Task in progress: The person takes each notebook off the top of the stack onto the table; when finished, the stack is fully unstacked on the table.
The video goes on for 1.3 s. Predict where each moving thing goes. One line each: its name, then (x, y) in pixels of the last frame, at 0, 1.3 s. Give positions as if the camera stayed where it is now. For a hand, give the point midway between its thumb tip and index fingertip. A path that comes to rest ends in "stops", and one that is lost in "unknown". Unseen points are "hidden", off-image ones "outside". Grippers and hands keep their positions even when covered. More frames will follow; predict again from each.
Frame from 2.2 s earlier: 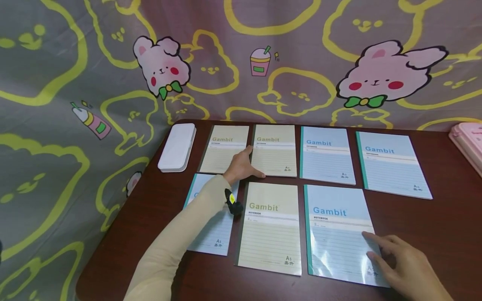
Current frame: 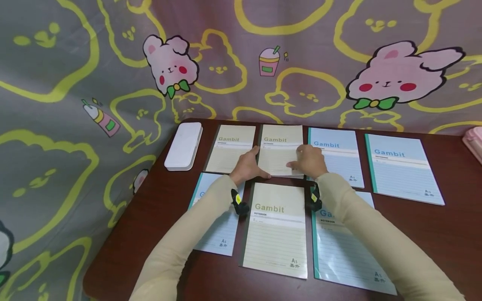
beige Gambit notebook: (281, 150) (295, 144)
right hand: (293, 157) (314, 148)

